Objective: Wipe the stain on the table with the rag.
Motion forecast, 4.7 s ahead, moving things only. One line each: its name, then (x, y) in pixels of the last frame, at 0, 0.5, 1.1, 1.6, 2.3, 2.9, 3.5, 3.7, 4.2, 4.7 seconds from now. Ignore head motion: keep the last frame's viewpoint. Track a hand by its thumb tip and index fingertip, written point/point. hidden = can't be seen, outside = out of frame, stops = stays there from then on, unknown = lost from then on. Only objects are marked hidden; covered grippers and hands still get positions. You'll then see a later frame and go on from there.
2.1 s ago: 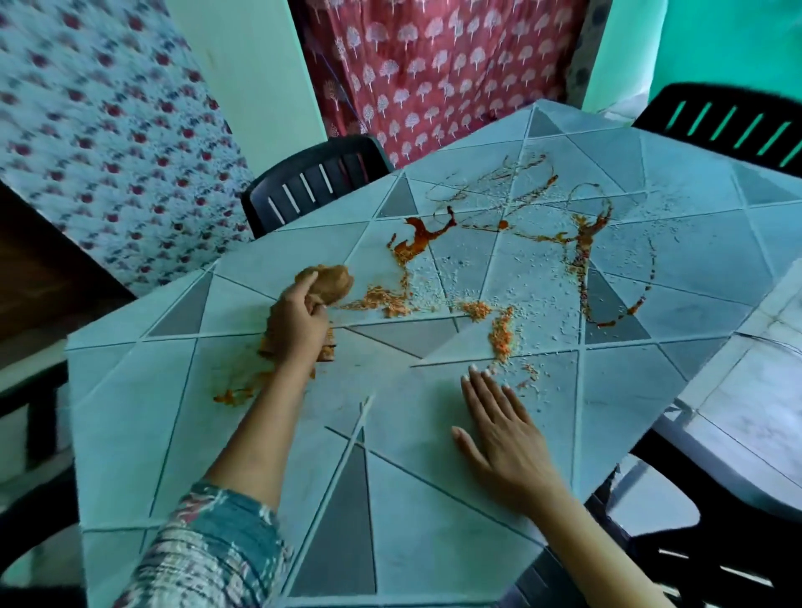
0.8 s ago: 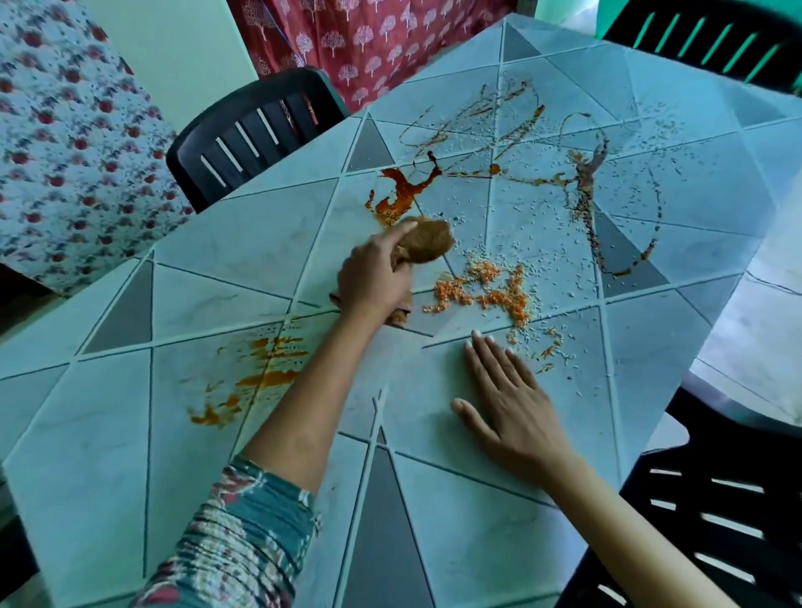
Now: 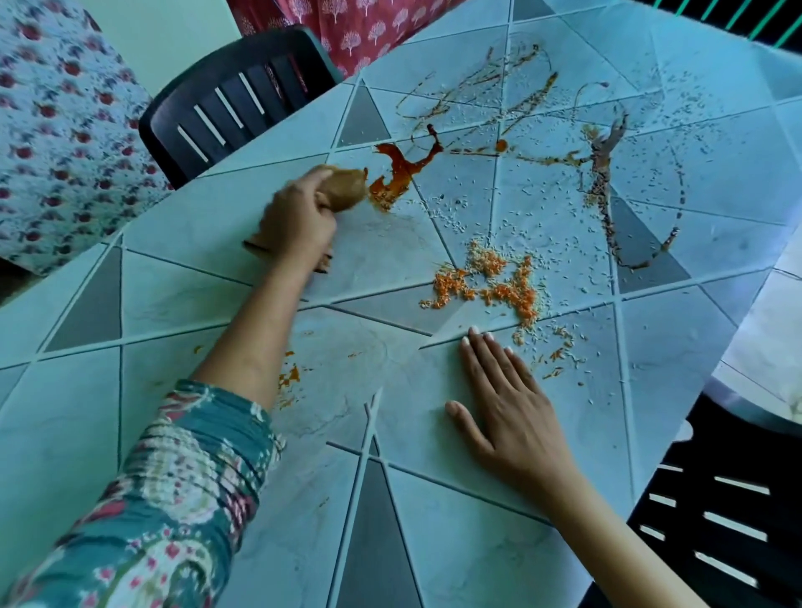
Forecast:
brown rag: (318, 208) (347, 164) (428, 215) (424, 236) (512, 251) (478, 240) (485, 257) (371, 274) (545, 246) (485, 358)
left hand: (314, 206)/(323, 166) (348, 165)/(356, 120) (412, 223)/(458, 188) (408, 249)/(449, 210) (493, 251)/(545, 219) (468, 234)/(507, 196) (473, 256)/(503, 216) (370, 263)/(361, 218) (540, 236)/(525, 206) (486, 350)/(448, 318)
right hand: (448, 396)/(466, 339) (449, 396)/(467, 341) (450, 395)/(468, 339) (451, 394)/(468, 339) (452, 392)/(468, 337) (455, 390)/(467, 345) (456, 389)/(464, 352) (491, 412)/(498, 358) (585, 415)/(597, 367) (636, 420)/(633, 338)

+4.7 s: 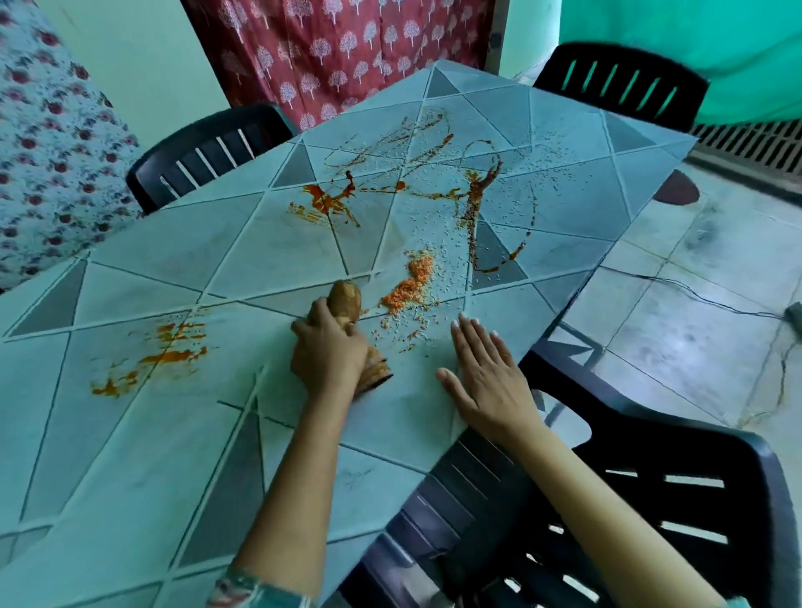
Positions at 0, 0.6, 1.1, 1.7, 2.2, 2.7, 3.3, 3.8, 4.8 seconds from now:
brown rag: (351, 336) (387, 404) (448, 314) (499, 301) (470, 350) (536, 271) (513, 302) (461, 284) (441, 247)
left hand: (348, 328)/(322, 305) (391, 399)/(354, 386) (452, 305)/(428, 300) (502, 294)/(467, 287) (482, 339)/(442, 338) (539, 259)/(505, 243) (514, 296)/(477, 284) (463, 278)/(431, 271) (441, 244)/(414, 224)
right hand: (442, 370)/(457, 315) (544, 350)/(537, 303) (579, 358)/(533, 305) (617, 285)/(573, 252) (632, 252)/(579, 235) (599, 247)/(561, 238) (585, 241)/(551, 221) (574, 234)/(540, 219) (561, 222)/(531, 208)

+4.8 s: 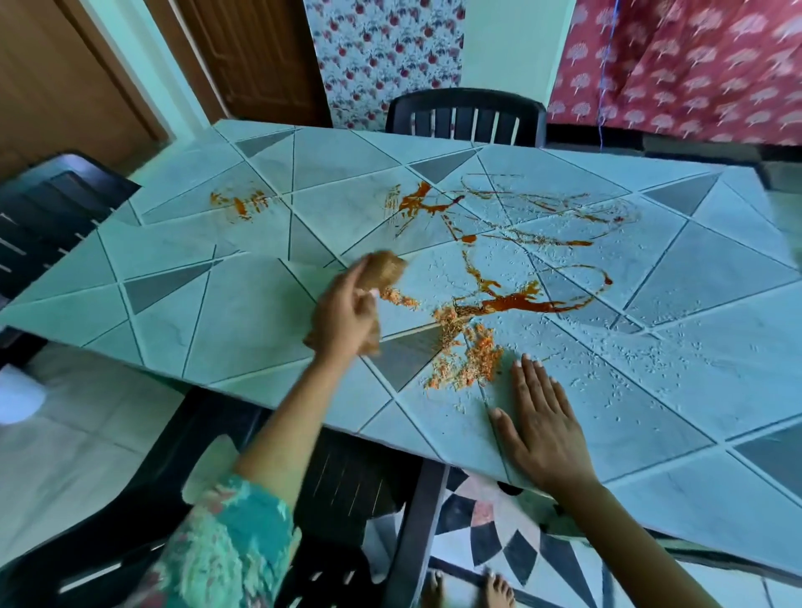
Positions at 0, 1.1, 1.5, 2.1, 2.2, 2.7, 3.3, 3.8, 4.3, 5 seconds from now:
brown rag: (366, 293) (353, 342) (516, 350) (388, 397) (418, 396) (440, 359) (449, 320) (512, 345) (473, 259) (457, 245)
left hand: (369, 292)/(363, 258) (370, 339)/(357, 313) (524, 348)/(521, 306) (395, 390)/(380, 352) (428, 390)/(412, 351) (448, 355)/(436, 320) (452, 318)/(451, 279) (512, 347)/(527, 304) (480, 257)/(475, 227) (461, 241)/(463, 214)
right hand: (496, 401)/(521, 367) (549, 429)/(567, 383) (613, 456)/(616, 408) (625, 474)/(625, 423) (626, 474)/(627, 421) (624, 472)/(623, 418) (605, 413)/(616, 374) (605, 392)/(621, 359) (602, 365)/(622, 340) (601, 363)/(626, 329)

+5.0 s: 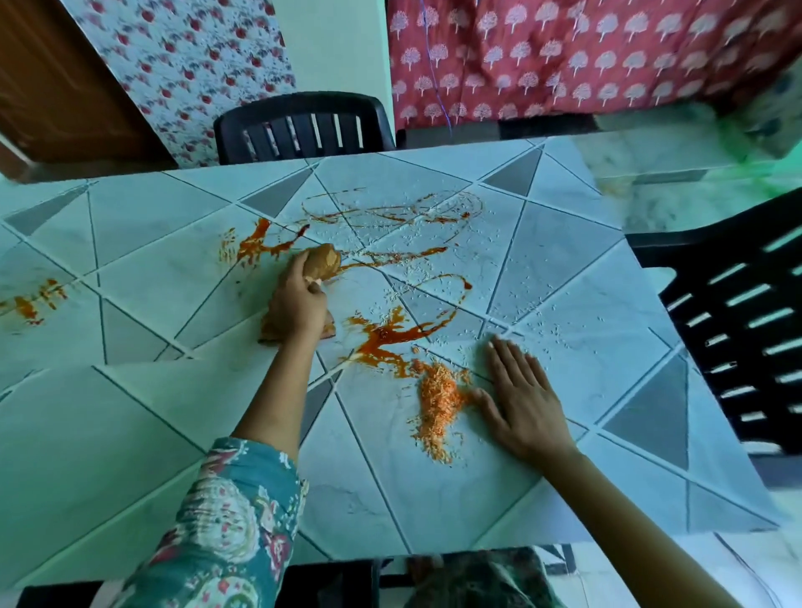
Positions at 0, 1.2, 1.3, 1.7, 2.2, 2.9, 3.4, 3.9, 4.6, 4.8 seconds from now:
brown rag: (309, 288) (327, 254) (291, 260) (399, 249) (346, 250) (344, 258) (381, 254) (299, 225) (330, 208) (404, 221)
left hand: (312, 284)/(305, 253) (330, 248)/(320, 216) (293, 254)/(282, 224) (400, 249)/(405, 209) (350, 252)/(351, 218) (346, 259)/(349, 220) (378, 252)/(382, 215) (304, 220)/(298, 196) (333, 203)/(331, 176) (401, 218)/(413, 183)
right hand: (474, 387)/(492, 338) (470, 279)/(482, 257) (470, 280)/(481, 258) (466, 262)/(482, 264) (451, 261)/(470, 249) (446, 257)/(468, 248) (447, 257)/(468, 243) (450, 258)/(468, 252) (451, 254)/(469, 260) (452, 246)/(466, 260)

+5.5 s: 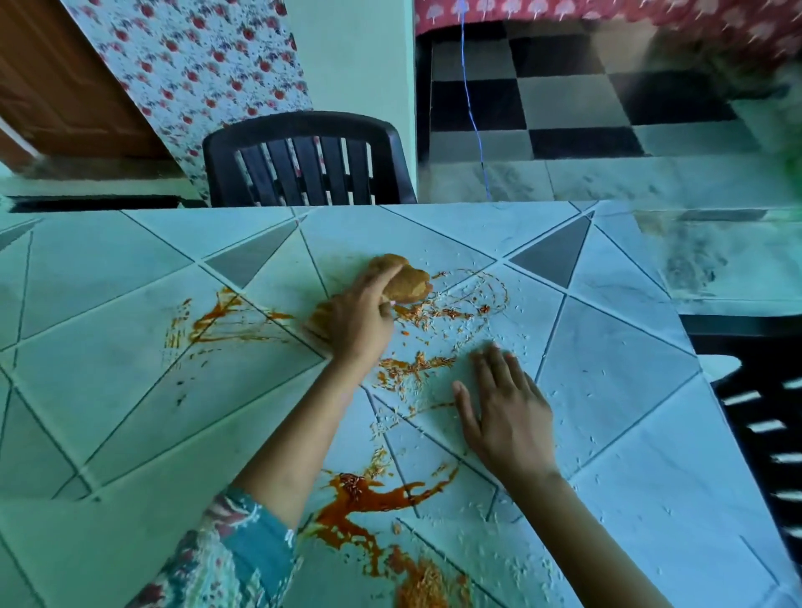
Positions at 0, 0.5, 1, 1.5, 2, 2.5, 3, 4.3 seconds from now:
brown rag: (381, 295) (260, 229) (436, 290) (400, 221) (475, 336) (343, 330) (458, 430) (377, 607)
left hand: (384, 304)/(397, 262) (264, 227)/(261, 198) (440, 303)/(461, 262) (406, 223)/(421, 194) (460, 353)/(514, 326) (350, 331)/(369, 293) (454, 429)/(495, 382) (368, 604)/(396, 540)
right hand: (460, 376)/(481, 367) (482, 365)/(510, 335) (490, 364)/(512, 326) (531, 400)/(549, 350) (522, 439)/(541, 379) (561, 539)/(555, 430) (530, 544)/(546, 477) outside

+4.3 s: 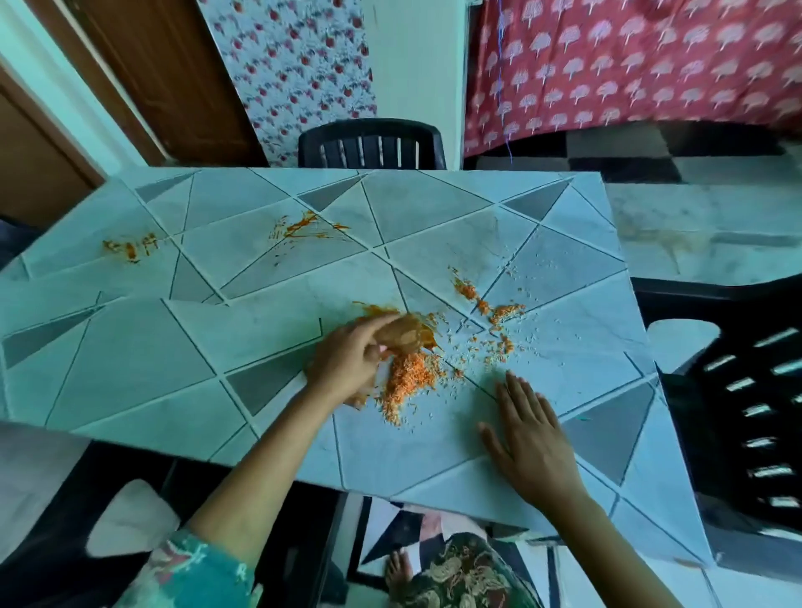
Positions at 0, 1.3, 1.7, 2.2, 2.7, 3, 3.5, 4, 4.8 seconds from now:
brown rag: (382, 347) (414, 388) (313, 420) (421, 370) (450, 377) (407, 309) (421, 287) (475, 319) (481, 271)
left hand: (377, 345)/(397, 310) (423, 388)/(425, 343) (316, 412)/(306, 373) (414, 370)/(405, 334) (456, 375)/(466, 339) (412, 302)/(420, 274) (423, 279)/(437, 253) (475, 310)/(498, 283) (485, 266)/(495, 239)
right hand: (486, 411)/(511, 401) (517, 455)/(539, 413) (519, 456)/(541, 410) (531, 460)/(547, 403) (543, 427)/(564, 377) (538, 406)/(559, 365) (533, 379)/(557, 345) (534, 352)/(564, 326) (545, 332)/(577, 310)

